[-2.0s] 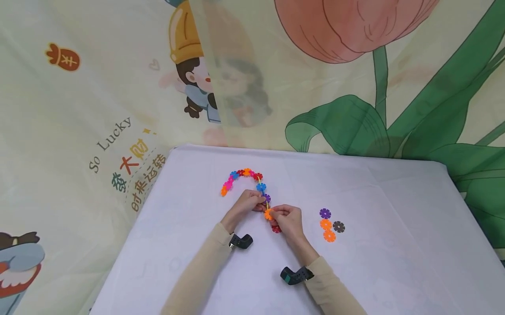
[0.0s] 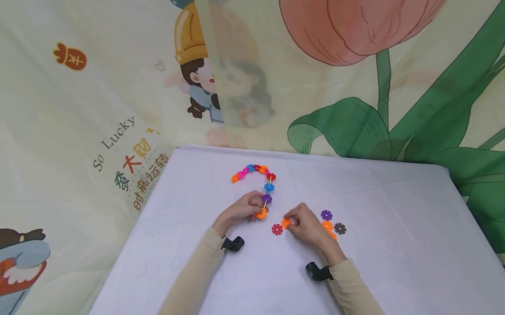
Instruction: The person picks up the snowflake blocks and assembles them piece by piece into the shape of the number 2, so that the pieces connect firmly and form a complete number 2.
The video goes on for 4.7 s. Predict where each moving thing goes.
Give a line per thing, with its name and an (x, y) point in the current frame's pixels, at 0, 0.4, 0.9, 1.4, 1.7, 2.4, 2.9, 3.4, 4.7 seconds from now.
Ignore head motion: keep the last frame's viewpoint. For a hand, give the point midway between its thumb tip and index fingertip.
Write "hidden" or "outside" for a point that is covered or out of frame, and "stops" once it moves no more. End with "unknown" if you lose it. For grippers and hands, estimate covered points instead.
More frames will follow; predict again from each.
multicolored snowflake block chain: (269, 187) (278, 190) (280, 187) (280, 187) (280, 187) (278, 186) (278, 184) stops
orange snowflake block: (287, 223) (287, 224) (287, 227) (287, 229) (281, 211) (276, 211) stops
right hand: (284, 224) (286, 226) (286, 229) (284, 228) (279, 215) (274, 214) (272, 212) (272, 210) (270, 197)

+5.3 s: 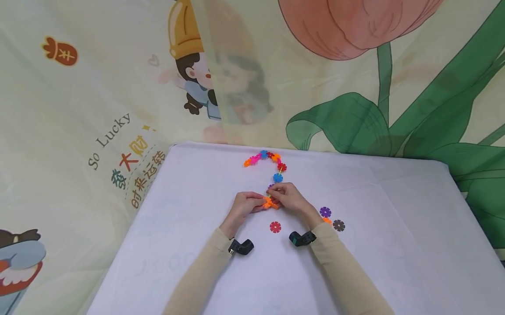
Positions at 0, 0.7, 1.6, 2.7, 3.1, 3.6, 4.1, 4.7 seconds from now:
orange snowflake block: (275, 206) (274, 205) (273, 205) hidden hidden (260, 205) (260, 208) (265, 208)

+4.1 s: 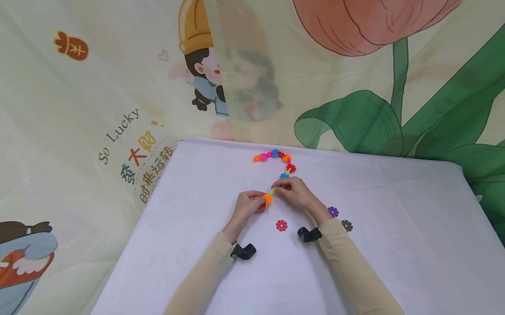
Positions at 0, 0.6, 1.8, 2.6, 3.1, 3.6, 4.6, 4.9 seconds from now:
orange snowflake block: (267, 206) (272, 206) (275, 205) (275, 203) (277, 203) stops
right hand: (273, 190) (272, 191) (278, 184) (278, 184) (279, 185) (278, 186) (278, 189) (288, 205)

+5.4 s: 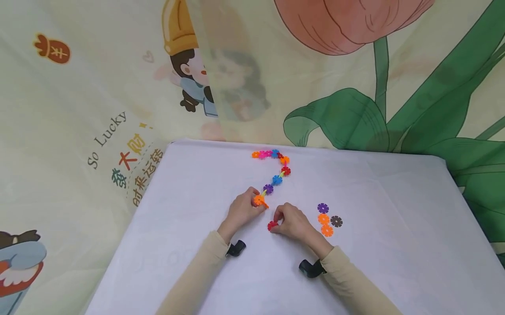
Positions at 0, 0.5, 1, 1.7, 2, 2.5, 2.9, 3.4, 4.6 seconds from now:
red snowflake block: (272, 226) (277, 210) (274, 207) (274, 206) (275, 210) (282, 203) (277, 207) stops
left hand: (260, 202) (260, 202) (261, 203) (260, 200) (261, 199) (267, 205) (267, 203) (267, 202) (270, 206)
right hand: (272, 227) (275, 207) (268, 208) (268, 206) (273, 209) (279, 204) (278, 205) (276, 202) (309, 199)

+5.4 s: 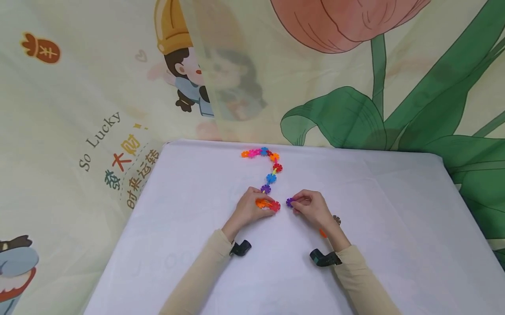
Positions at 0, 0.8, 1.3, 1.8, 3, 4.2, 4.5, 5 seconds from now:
purple snowflake block: (290, 202) (283, 206) stops
orange snowflake block: (322, 219) (322, 219) (322, 219) hidden (321, 219) (291, 209) stops
left hand: (273, 208) (272, 208) (272, 208) (272, 209) (281, 210) stops
right hand: (292, 204) (283, 209) (282, 210) (306, 212) (317, 222) (291, 206) (291, 206) (312, 213)

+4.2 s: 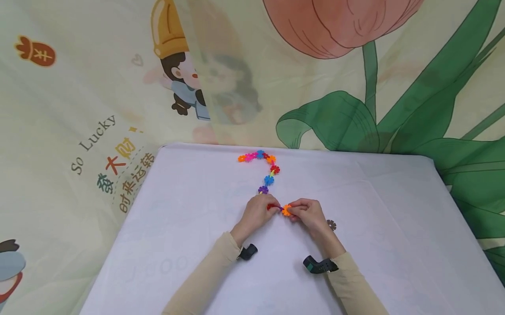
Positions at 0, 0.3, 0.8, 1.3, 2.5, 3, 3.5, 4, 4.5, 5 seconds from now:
dark brown snowflake block: (331, 225) (331, 225) (331, 225) (331, 224) (295, 211) (295, 211) stops
orange snowflake block: (320, 234) (320, 234) (320, 234) (320, 234) (320, 234) (320, 234) (320, 234) (320, 232) (316, 225) (298, 214)
left hand: (278, 209) (280, 209) (278, 211) (285, 214) (286, 214) (286, 214) (285, 215) (291, 216) stops
right hand: (287, 209) (287, 208) (308, 215) (327, 228) (294, 215) (292, 215) (298, 218) (319, 236) (314, 223) (301, 211)

